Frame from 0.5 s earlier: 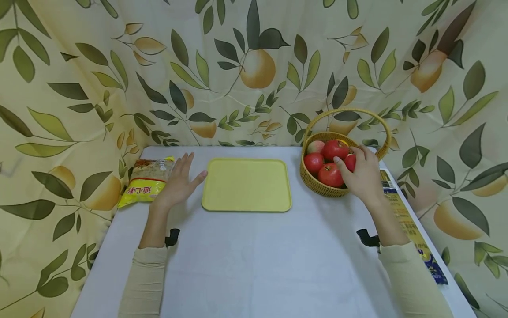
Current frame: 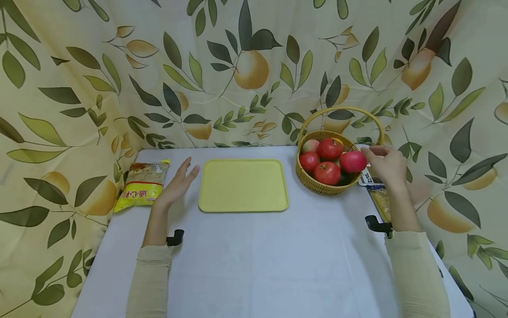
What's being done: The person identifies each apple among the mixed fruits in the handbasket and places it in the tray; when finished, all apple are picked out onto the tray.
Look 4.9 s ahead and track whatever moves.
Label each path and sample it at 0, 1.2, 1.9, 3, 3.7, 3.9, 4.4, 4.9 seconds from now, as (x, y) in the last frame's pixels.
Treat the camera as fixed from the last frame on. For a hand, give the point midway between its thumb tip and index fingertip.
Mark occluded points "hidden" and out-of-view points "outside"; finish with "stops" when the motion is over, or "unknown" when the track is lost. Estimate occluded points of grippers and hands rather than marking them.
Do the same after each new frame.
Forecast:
pink-red apple: (353, 162) (350, 161) (350, 163) (350, 147) (317, 142) (306, 142) (284, 139) (268, 142)
left hand: (203, 162) (207, 173) (209, 180) stops
right hand: (375, 148) (372, 150) (367, 154) (367, 139) (335, 134) (326, 133) (303, 131) (287, 135)

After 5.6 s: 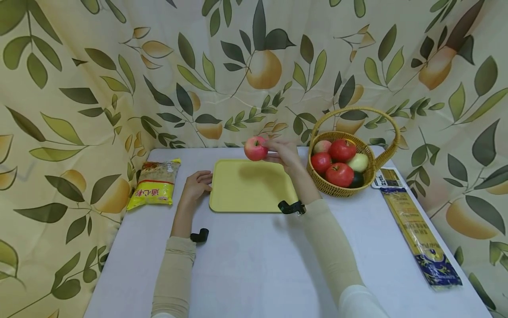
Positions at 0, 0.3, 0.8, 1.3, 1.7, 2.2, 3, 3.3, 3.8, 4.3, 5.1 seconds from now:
pink-red apple: (256, 148) (245, 153) (230, 161) (226, 165) stops
right hand: (272, 143) (262, 148) (245, 155) (240, 159) (241, 160) (252, 148) (285, 130) (298, 128) (324, 130) (345, 141) (350, 160)

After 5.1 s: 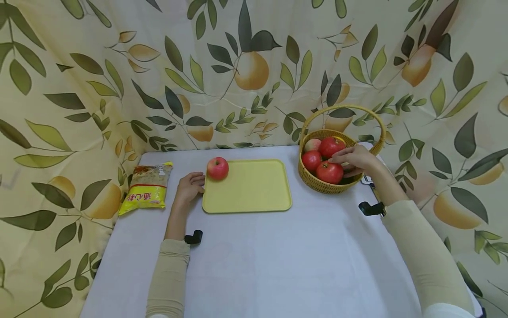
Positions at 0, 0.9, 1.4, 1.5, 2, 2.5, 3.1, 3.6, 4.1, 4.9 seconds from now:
red apple: (329, 172) (329, 171) (330, 163) (329, 160) (313, 155) (294, 148) (273, 146) (261, 148) (250, 152) (241, 165)
right hand: (339, 157) (339, 160) (343, 151) (342, 149) (326, 143) (309, 137) (288, 135) (276, 138) (264, 143) (255, 156)

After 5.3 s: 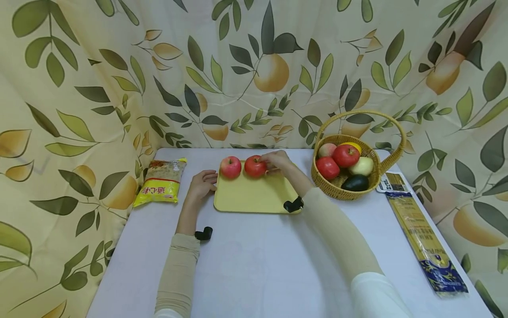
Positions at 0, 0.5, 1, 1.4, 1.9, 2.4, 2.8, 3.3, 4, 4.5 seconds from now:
right hand: (269, 159) (286, 145) (315, 134) (337, 133) (356, 135) unknown

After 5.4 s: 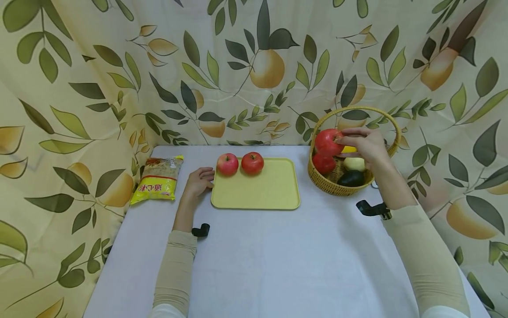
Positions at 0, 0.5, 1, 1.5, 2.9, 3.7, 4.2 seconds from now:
red pomegranate: (329, 143) (318, 146) (305, 151) (293, 155) (252, 171) (233, 189) (232, 193)
right hand: (347, 136) (336, 138) (324, 142) (310, 147) (268, 163) (247, 179) (247, 182)

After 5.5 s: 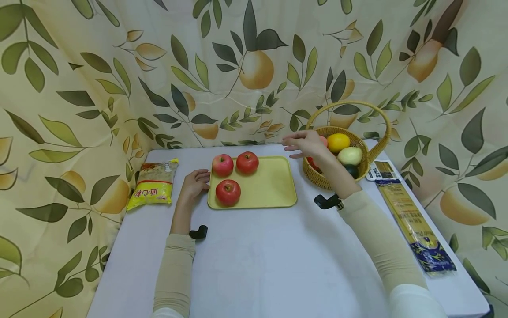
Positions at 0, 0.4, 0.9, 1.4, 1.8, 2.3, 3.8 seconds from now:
right hand: (293, 140) (315, 135) (332, 139) (333, 149) (333, 151) (330, 153) (333, 147)

